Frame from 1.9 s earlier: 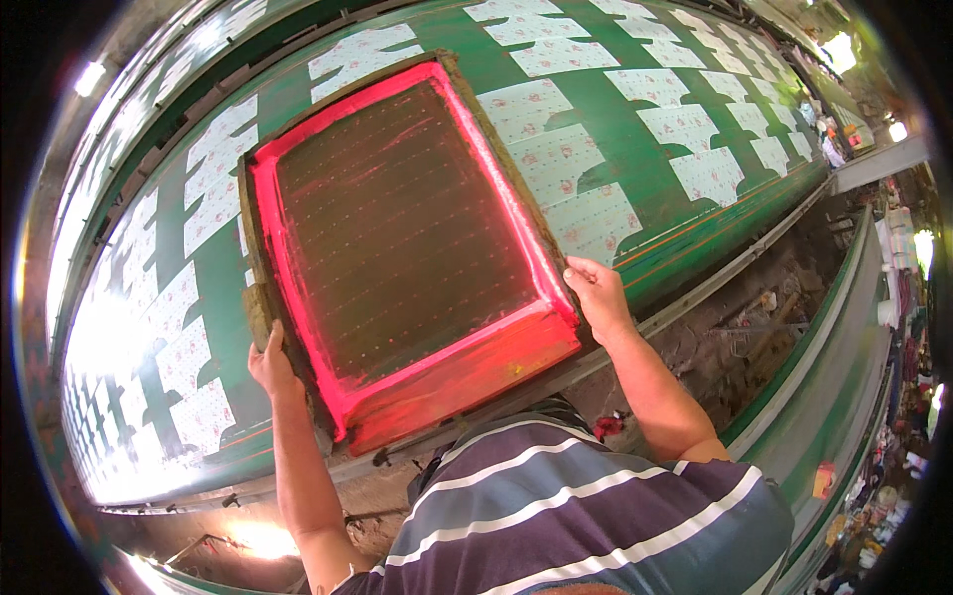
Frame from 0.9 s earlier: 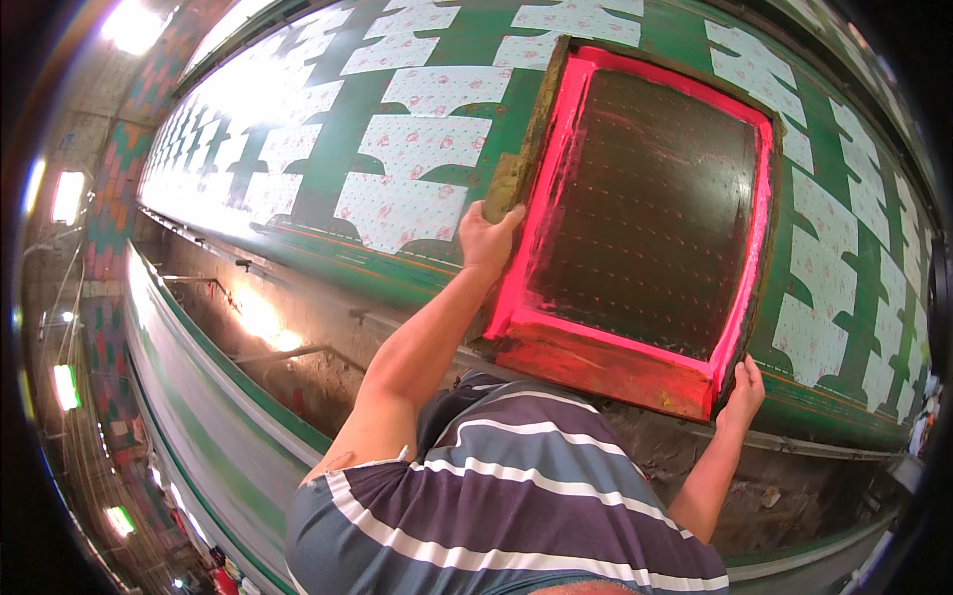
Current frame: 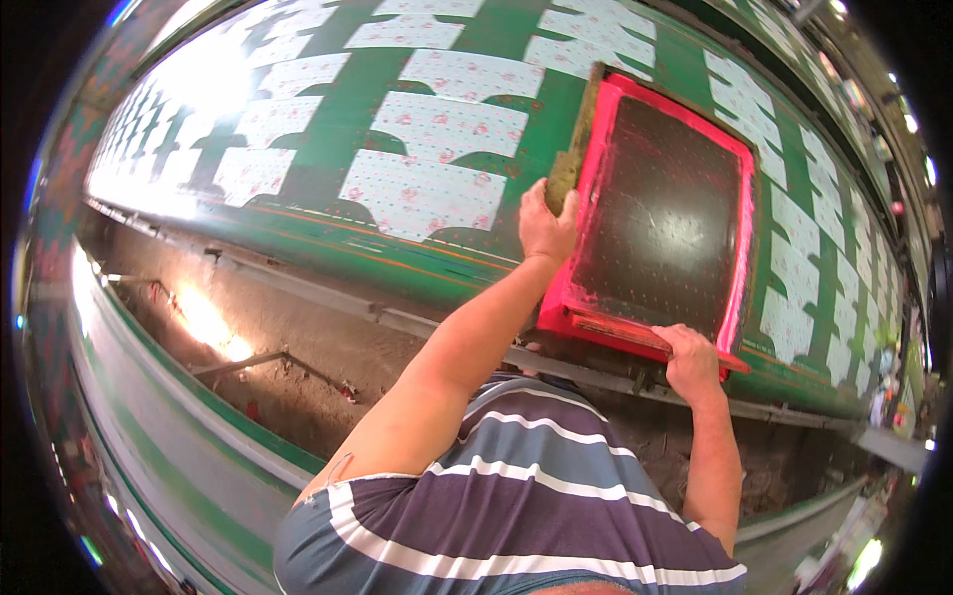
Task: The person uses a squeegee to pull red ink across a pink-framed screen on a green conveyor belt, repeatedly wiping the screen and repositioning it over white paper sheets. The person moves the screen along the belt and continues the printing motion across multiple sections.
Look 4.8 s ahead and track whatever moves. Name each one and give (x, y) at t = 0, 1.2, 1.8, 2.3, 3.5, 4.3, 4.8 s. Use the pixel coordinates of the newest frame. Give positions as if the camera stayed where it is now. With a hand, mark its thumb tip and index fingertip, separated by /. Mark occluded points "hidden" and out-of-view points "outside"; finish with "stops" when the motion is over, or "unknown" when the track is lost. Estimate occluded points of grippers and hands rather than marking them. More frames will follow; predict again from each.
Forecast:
wooden printing screen with pink border: (658, 220) (654, 225) (650, 223) (650, 232) (667, 248) (671, 241) (724, 253)
red ink-stained wooden squeegee: (658, 341) (681, 143) (682, 121) (665, 237) (621, 346) (627, 361) (689, 358)
left hand: (569, 192)/(538, 179) (535, 195)/(520, 189) (523, 200)/(510, 200) (531, 179)/(519, 204) (540, 181)/(513, 177) (526, 188)/(509, 187) (599, 193)/(587, 184)
right hand: (673, 349)/(656, 330) (684, 143)/(671, 132) (686, 126)/(670, 113) (674, 242)/(658, 227) (722, 342)/(725, 333) (730, 341)/(725, 342) (773, 341)/(767, 341)

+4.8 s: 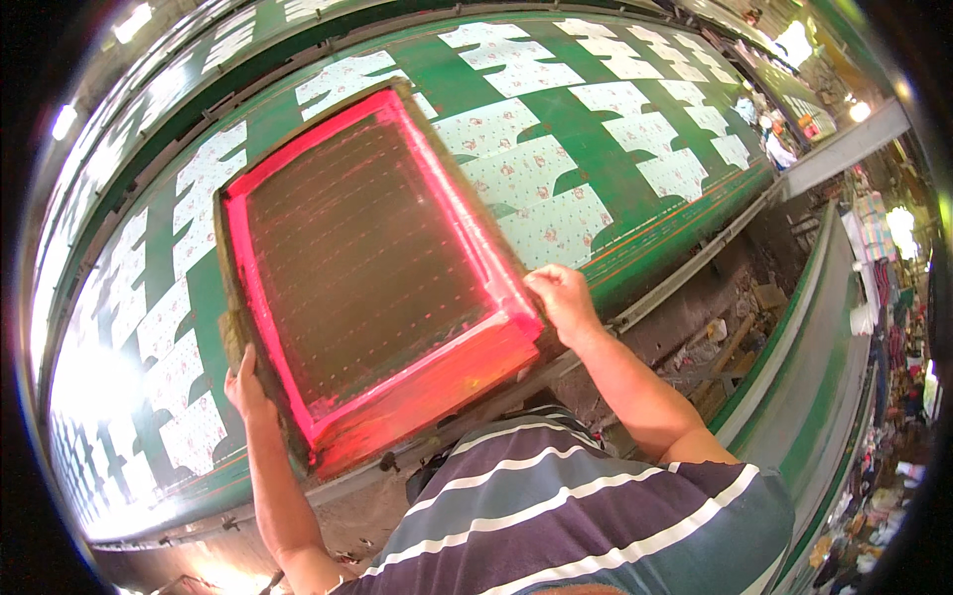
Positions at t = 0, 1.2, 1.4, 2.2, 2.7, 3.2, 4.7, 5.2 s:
wooden printing screen with pink border: (372, 275) (518, 208) (510, 212) (515, 204) (514, 203) (512, 208) (517, 201) (510, 206)
red ink-stained wooden squeegee: (429, 396) (579, 317) (588, 312) (593, 296) (538, 229) (473, 120) (585, 287) (590, 304)
left hand: (250, 347)/(244, 345) (421, 267)/(406, 273) (422, 265)/(406, 279) (423, 246)/(403, 257) (408, 266)/(398, 271) (399, 285)/(399, 289) (429, 249)/(392, 260) (417, 258)/(389, 275)
right hand: (525, 278)/(522, 283) (640, 242)/(642, 236) (627, 301)/(617, 284) (611, 293)/(588, 291) (553, 228)/(531, 219) (478, 118)/(462, 118) (594, 286)/(579, 281) (622, 294)/(614, 275)

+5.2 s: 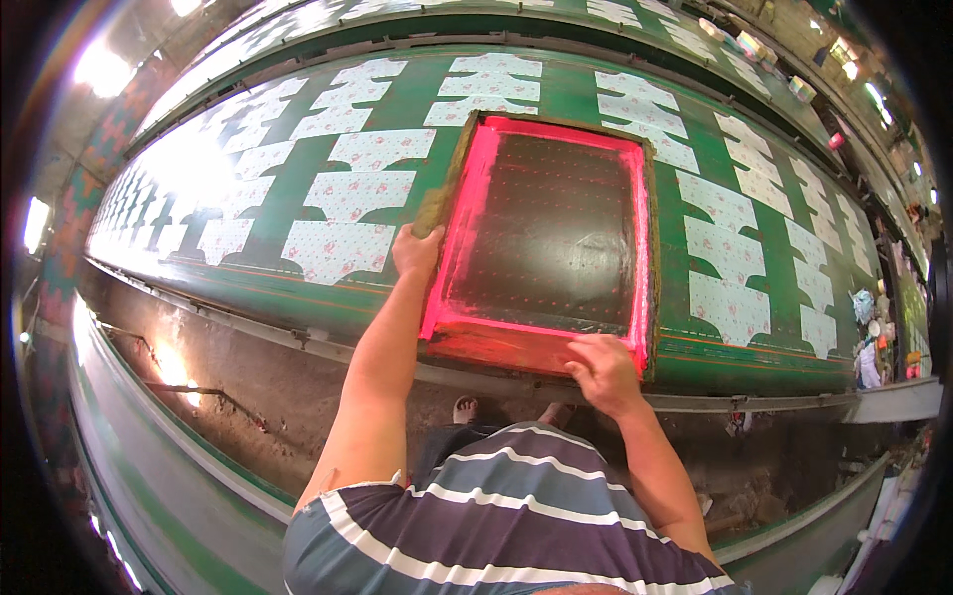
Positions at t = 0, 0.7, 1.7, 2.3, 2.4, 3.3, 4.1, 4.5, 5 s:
wooden printing screen with pink border: (548, 238) (552, 243) (653, 245) (721, 275) (724, 275) (719, 276) (725, 282) (721, 281) (717, 274)
red ink-stained wooden squeegee: (533, 351) (532, 364) (637, 365) (719, 385) (721, 387) (742, 369) (737, 355) (729, 260) (716, 183)
left hand: (442, 227)/(419, 228) (434, 230)/(422, 232) (522, 222)/(512, 218) (638, 265)/(627, 256) (643, 266)/(632, 257) (648, 264)/(633, 259) (654, 259)/(629, 251) (648, 264)/(626, 258) (642, 271)/(624, 268)
right hand: (570, 366)/(578, 344) (647, 349)/(650, 340) (728, 335)/(725, 332) (770, 356)/(766, 355) (769, 358)/(767, 356) (746, 379)/(740, 366) (736, 357)/(729, 343) (729, 260)/(719, 250) (720, 187)/(707, 177)

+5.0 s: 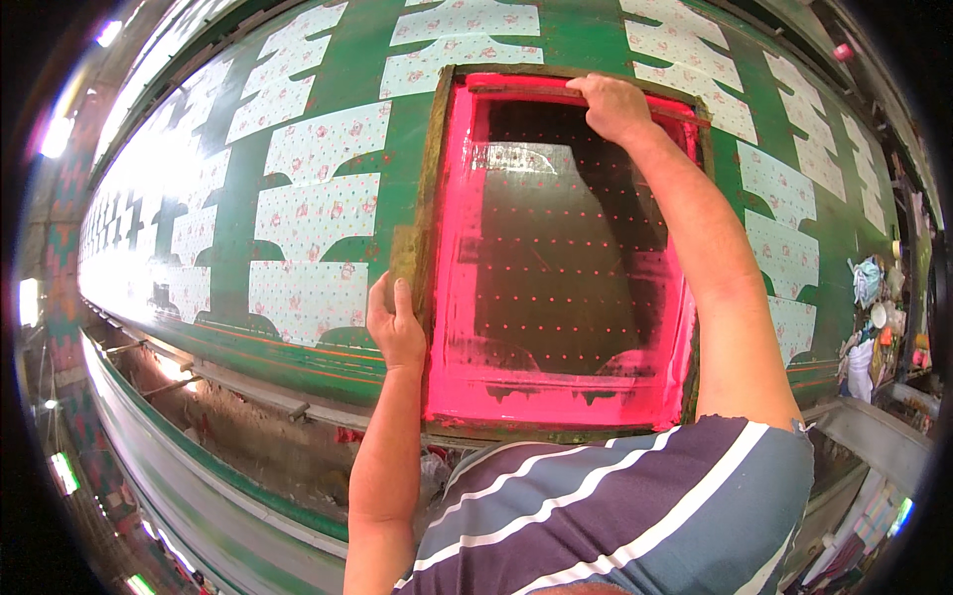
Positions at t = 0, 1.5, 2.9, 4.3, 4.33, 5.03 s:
wooden printing screen with pink border: (566, 250) (556, 278) (572, 268) (772, 287) (771, 288) (782, 292)
red ink-stained wooden squeegee: (588, 94) (564, 399) (554, 403) (744, 406) (745, 406) (751, 401)
left hand: (399, 279)/(391, 270) (432, 243)/(410, 234) (424, 258)/(400, 260) (690, 292)/(678, 281) (698, 291)/(685, 279) (695, 285)/(669, 283)
right hand: (595, 100)/(571, 86) (562, 413)/(561, 388) (694, 372)/(689, 358) (804, 366)/(799, 359) (806, 364)/(801, 357) (788, 406)/(799, 382)

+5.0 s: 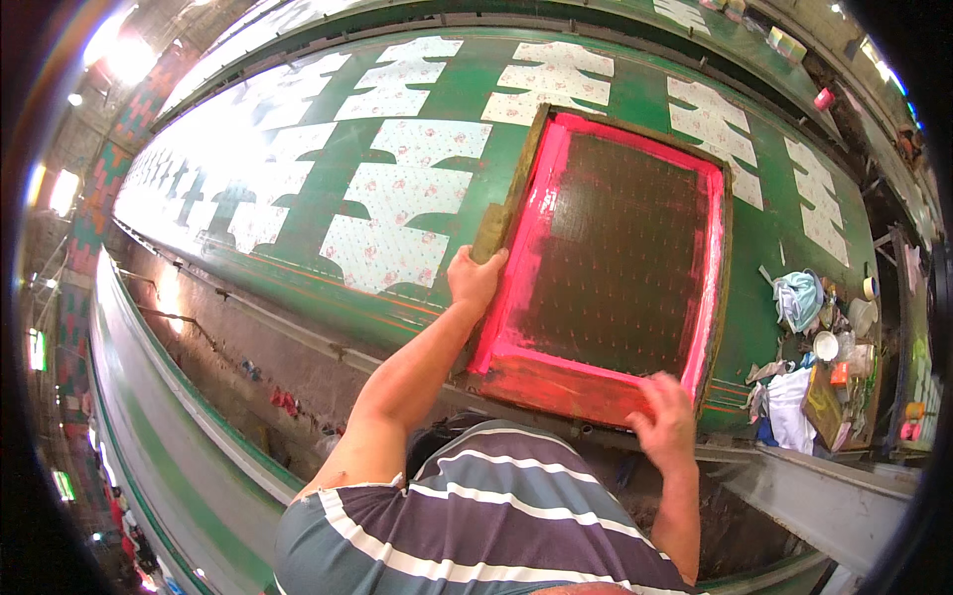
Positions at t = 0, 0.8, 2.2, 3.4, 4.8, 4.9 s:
wooden printing screen with pink border: (608, 265) (611, 262) (616, 248) (597, 270) (621, 275) (634, 277)
red ink-stained wooden squeegee: (573, 393) (613, 396) (639, 158) (623, 379) (611, 395) (611, 395)
left hand: (502, 253)/(483, 253) (511, 241)/(494, 234) (477, 255)/(470, 252) (471, 232)/(426, 216) (415, 238)/(398, 217) (471, 254)/(453, 232)
right hand: (638, 416)/(651, 384) (608, 405)/(593, 384) (647, 156)/(629, 143) (605, 402)/(606, 375) (696, 399)/(709, 388) (711, 391)/(721, 383)

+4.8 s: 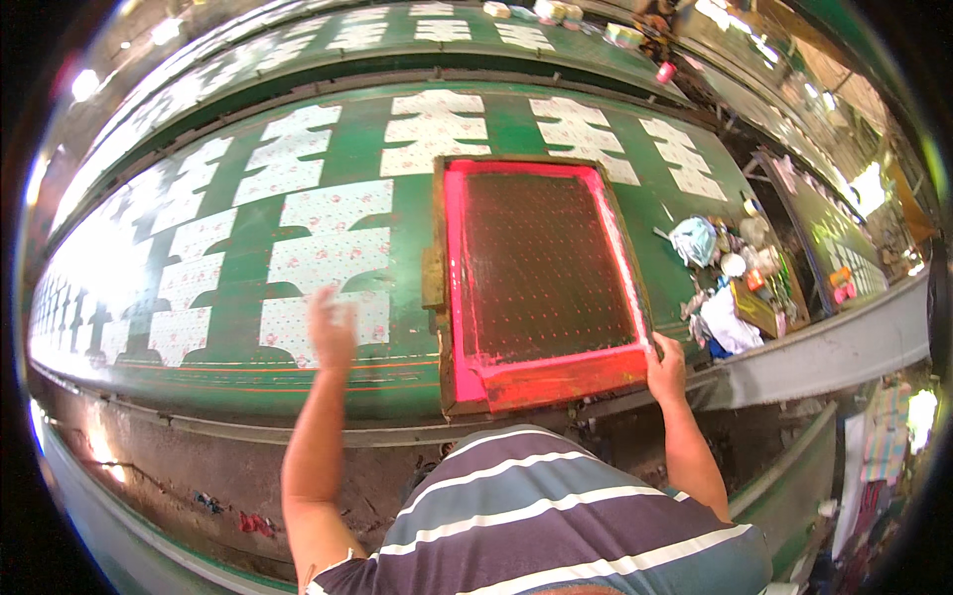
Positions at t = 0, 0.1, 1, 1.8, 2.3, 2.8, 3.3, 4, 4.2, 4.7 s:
wooden printing screen with pink border: (539, 275) (548, 274) (540, 248) (601, 239) (637, 252) (593, 453) (574, 564) (600, 531) (597, 547) (586, 569)
red ink-stained wooden squeegee: (569, 381) (569, 381) (559, 381) (562, 427) (504, 425) (458, 458) (433, 484) (442, 473) (455, 470) (490, 452)
left hand: (344, 308)/(321, 292) (401, 306)/(376, 292) (440, 273)/(422, 271) (400, 239)/(395, 227) (429, 206)/(434, 184) (549, 317)/(562, 290) (589, 446)/(600, 429) (630, 467)/(644, 456) (637, 477)/(651, 471) (655, 502)/(663, 499)
right hand: (647, 345)/(652, 332) (653, 335)/(658, 326) (643, 322)/(635, 322) (702, 410)/(712, 378) (626, 511)/(658, 491) (454, 588)/outside (375, 580)/outside (359, 554)/(354, 587) (356, 538)/(350, 568) (374, 510)/(363, 538)

